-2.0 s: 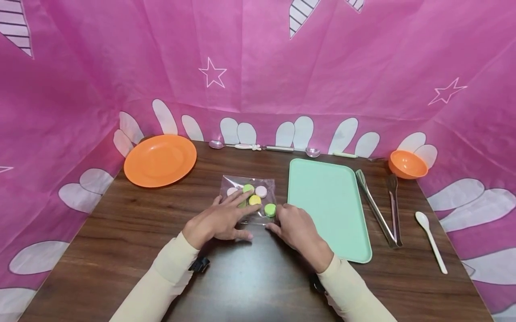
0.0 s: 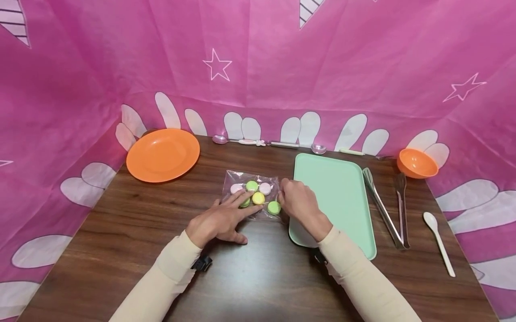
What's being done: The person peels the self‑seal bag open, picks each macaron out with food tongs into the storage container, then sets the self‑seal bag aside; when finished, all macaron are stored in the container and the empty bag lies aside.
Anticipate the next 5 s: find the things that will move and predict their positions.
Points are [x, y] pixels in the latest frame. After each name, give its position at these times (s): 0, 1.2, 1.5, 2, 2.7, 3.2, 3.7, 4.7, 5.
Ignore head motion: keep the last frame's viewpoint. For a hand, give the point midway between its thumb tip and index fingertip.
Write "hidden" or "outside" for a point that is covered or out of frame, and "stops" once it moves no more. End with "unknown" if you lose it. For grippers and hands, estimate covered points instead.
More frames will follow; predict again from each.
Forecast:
clear self-seal bag: [251, 195] [255, 193] [255, 193] [255, 192] [256, 192] stops
metal food tongs: [392, 208] [392, 208] [392, 208] [393, 206] [402, 196] [368, 187] [343, 188] [328, 196] [319, 204]
right hand: [289, 194] [370, 191] [407, 201] [405, 207] [416, 198] [382, 190] [355, 194] [338, 205] [329, 211]

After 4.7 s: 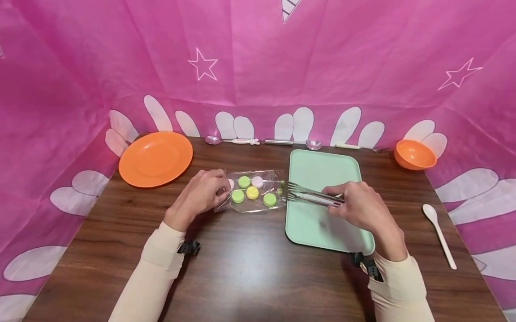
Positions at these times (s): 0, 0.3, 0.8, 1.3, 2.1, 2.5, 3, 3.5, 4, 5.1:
metal food tongs: [315, 196] [307, 203] [299, 204] [333, 178] [324, 189] [298, 201] [299, 196] [300, 200] [284, 202] [355, 179]
green macaron: [269, 199] [269, 199] [267, 200] [308, 161] stops
yellow macaron: [252, 192] [252, 192] [252, 192] [252, 192] [252, 192] [252, 192] [252, 192] [252, 192] [249, 195] [330, 162]
right hand: [332, 203] [324, 209] [319, 209] [347, 186] [342, 196] [314, 206] [317, 202] [317, 204] [299, 207] [372, 186]

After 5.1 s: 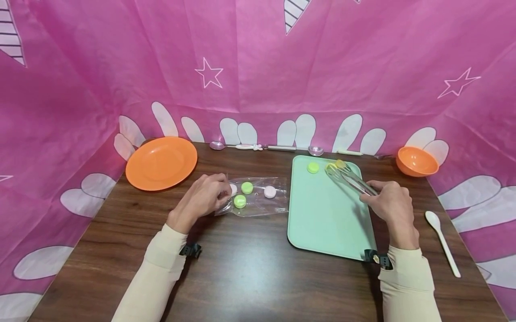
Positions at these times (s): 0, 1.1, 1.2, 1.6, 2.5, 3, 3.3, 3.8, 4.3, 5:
metal food tongs: [356, 183] [300, 198] [299, 198] [317, 191] [366, 181] [296, 204] [279, 206] [272, 208] [307, 192] [335, 189]
pale pink macaron: [269, 191] [270, 191] [270, 191] [286, 182] [345, 172] stops
green macaron: [239, 201] [239, 201] [239, 201] [239, 201] [239, 201] [239, 201] [239, 201] [240, 203] [275, 183] [306, 183]
right hand: [373, 191] [316, 205] [315, 206] [336, 198] [382, 191] [313, 210] [297, 212] [289, 212] [324, 200] [354, 197]

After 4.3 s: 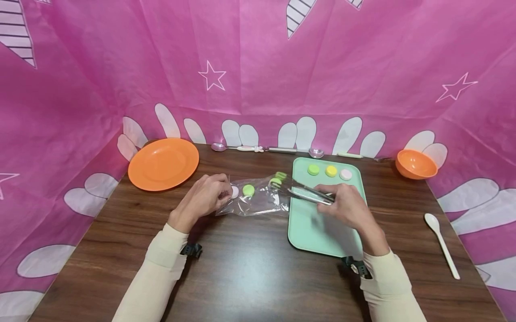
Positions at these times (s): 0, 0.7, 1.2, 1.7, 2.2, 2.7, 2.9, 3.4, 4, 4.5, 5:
metal food tongs: [307, 193] [335, 190] [301, 202] [278, 201] [292, 200] [348, 190] [350, 192] [319, 199] [273, 204] [278, 205] hidden
green macaron: [276, 183] [306, 184] stops
green macaron: [248, 191] [248, 191] [248, 191] [248, 191] [260, 192] [318, 181] [320, 185] stops
pale pink macaron: [235, 191] [235, 191] [235, 191] [235, 191] [235, 191] [235, 191] [235, 191] [235, 191] [235, 191] [246, 197] hidden
right hand: [324, 201] [354, 199] [318, 208] [294, 207] [309, 206] [369, 200] [373, 202] [336, 206] [290, 210] [294, 210] unknown

